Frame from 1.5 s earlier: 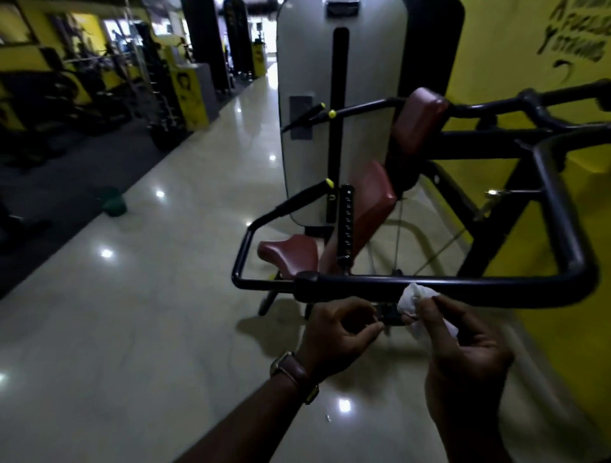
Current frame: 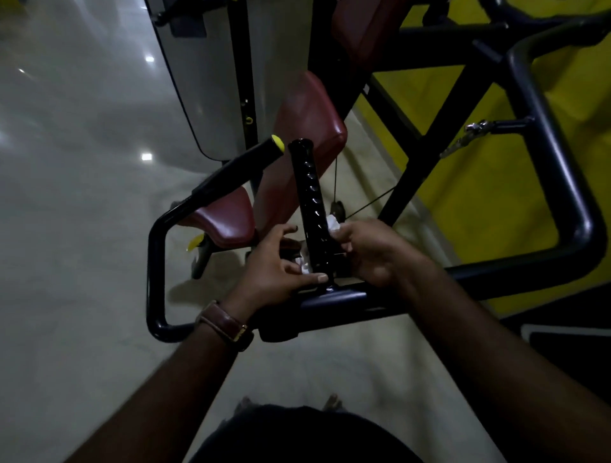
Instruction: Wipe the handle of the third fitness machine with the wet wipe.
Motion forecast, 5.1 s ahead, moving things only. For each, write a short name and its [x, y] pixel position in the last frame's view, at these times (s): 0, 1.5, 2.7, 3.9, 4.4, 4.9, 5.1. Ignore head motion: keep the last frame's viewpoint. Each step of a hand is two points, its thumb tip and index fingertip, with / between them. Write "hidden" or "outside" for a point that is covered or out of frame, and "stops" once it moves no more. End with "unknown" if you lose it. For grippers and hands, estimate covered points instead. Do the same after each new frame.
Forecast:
white wet wipe: [323, 239] [310, 224] [322, 194] [300, 198] [297, 149] [289, 176] [291, 174]
left hand: [323, 280]/[303, 230] [318, 261]/[303, 234] [313, 247]/[308, 223] [310, 242]/[308, 220] [304, 254]/[310, 222] [309, 247]/[316, 225] [310, 247]/[313, 223]
right hand: [330, 231]/[318, 234] [323, 210]/[314, 212] [326, 188]/[306, 199] [315, 223]/[306, 197] [307, 179]/[298, 150] [313, 158]/[289, 166] [308, 152]/[295, 159]

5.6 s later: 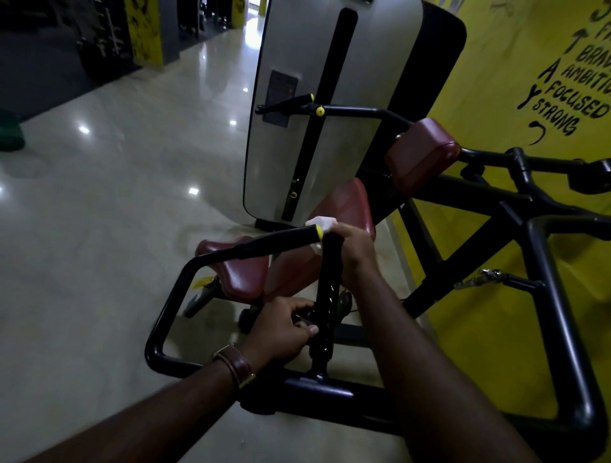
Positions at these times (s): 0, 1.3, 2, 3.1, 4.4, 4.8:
white wet wipe: [321, 227] [321, 270] [348, 278] [331, 323] [251, 235] [274, 228]
left hand: [314, 328]/[326, 306] [313, 329]/[327, 314] [314, 327]/[316, 309] [314, 329]/[316, 311] [228, 259]/[239, 247] [232, 256]/[243, 245]
right hand: [327, 229]/[320, 236] [318, 303]/[330, 261] [343, 284]/[331, 289] [324, 337]/[315, 336] [259, 251]/[259, 238] [267, 249]/[261, 234]

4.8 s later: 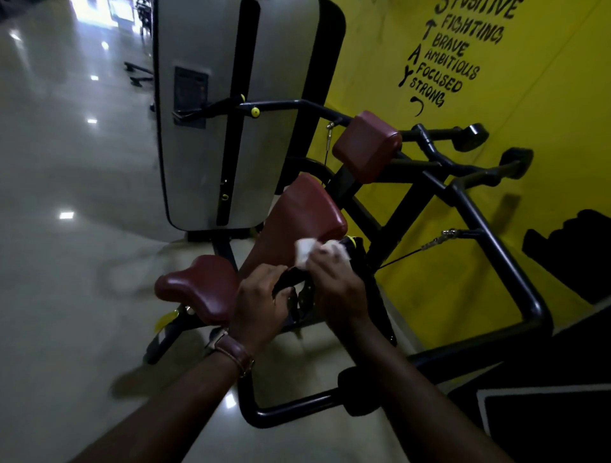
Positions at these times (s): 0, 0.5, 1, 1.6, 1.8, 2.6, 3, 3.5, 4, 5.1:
white wet wipe: [315, 251] [342, 226] [324, 261] [318, 281] [297, 262] [302, 257] [302, 255] [340, 231] [316, 263] [355, 247]
left hand: [280, 290]/[286, 276] [291, 287]/[288, 268] [289, 280]/[286, 269] [286, 283]/[284, 267] stops
right hand: [314, 273]/[304, 260] [356, 248]/[358, 231] [330, 275]/[324, 265] [305, 305]/[305, 292] [297, 288]/[295, 278] [299, 296]/[282, 275] [312, 274]/[293, 263] [347, 243]/[350, 231] [323, 256]/[318, 242] [354, 243]/[347, 250]

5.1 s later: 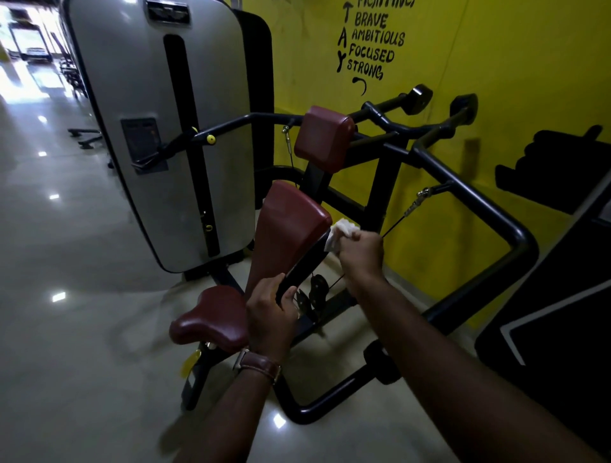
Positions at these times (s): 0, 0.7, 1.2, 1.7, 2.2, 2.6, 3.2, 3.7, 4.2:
white wet wipe: [341, 234] [285, 275] [300, 261] [309, 281] [303, 283] [302, 262] [312, 245] [227, 242] [146, 203]
left hand: [290, 289]/[283, 275] [286, 290]/[286, 276] [288, 289]/[286, 275] [290, 290]/[285, 276] [292, 289]/[286, 276] [299, 284]/[291, 282] [291, 288]/[286, 275] [223, 272]/[216, 259] [130, 227]/[123, 211]
right hand: [338, 230]/[334, 239] [314, 277]/[301, 259] [321, 255]/[305, 248] [310, 273]/[303, 287] [305, 290]/[306, 296] [312, 271]/[310, 269] [319, 253]/[313, 248] [224, 234]/[232, 247] [154, 204]/[152, 209]

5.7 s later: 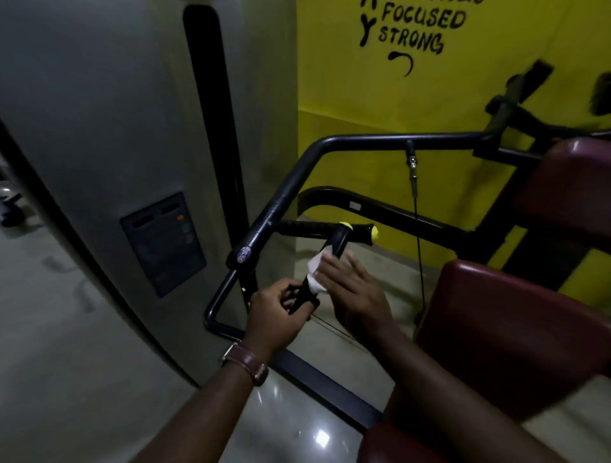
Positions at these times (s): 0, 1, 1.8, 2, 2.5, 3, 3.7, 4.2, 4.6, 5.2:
white wet wipe: [318, 270] [311, 283] [305, 266] [315, 250] [335, 230] [333, 240] [313, 290] [300, 285] [328, 228] [323, 240]
left hand: [312, 302]/[307, 293] [306, 297]/[298, 302] [301, 298]/[300, 302] stops
right hand: [332, 280]/[318, 268] [320, 287]/[311, 280] [320, 285]/[306, 269] [327, 256]/[320, 248] [329, 250]/[337, 226] [341, 255]/[331, 246] [312, 318]/[310, 291] [323, 290]/[305, 274] [329, 249]/[333, 229] [343, 248]/[316, 246]

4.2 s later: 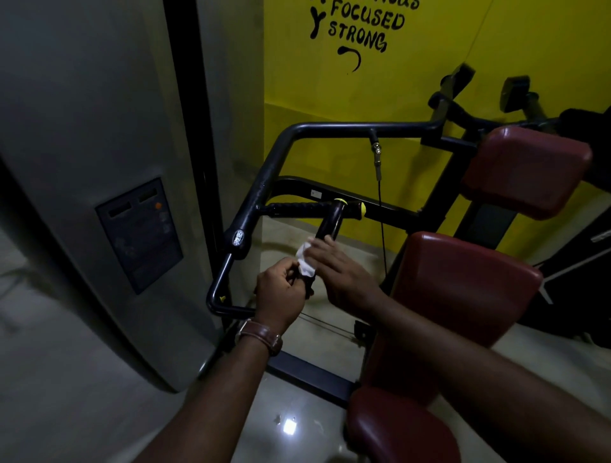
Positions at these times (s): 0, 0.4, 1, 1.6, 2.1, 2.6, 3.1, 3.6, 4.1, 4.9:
white wet wipe: [305, 259] [327, 205] [324, 215] [316, 237] [311, 244] [285, 184] [293, 198] [273, 199] [297, 220] [291, 221]
left hand: [307, 268]/[308, 274] [304, 269]/[307, 274] [304, 270]/[308, 270] [306, 271]/[310, 265] [304, 261]/[307, 266] [268, 212]/[271, 199] [266, 216]/[277, 202] [268, 214]/[275, 207] stops
right hand: [326, 262]/[309, 248] [330, 224]/[332, 205] [342, 222]/[319, 221] [323, 264]/[316, 239] [332, 260]/[316, 239] [285, 192]/[291, 189] [294, 207]/[298, 208] [270, 212]/[274, 209] [295, 226]/[293, 219] [286, 219]/[291, 218]

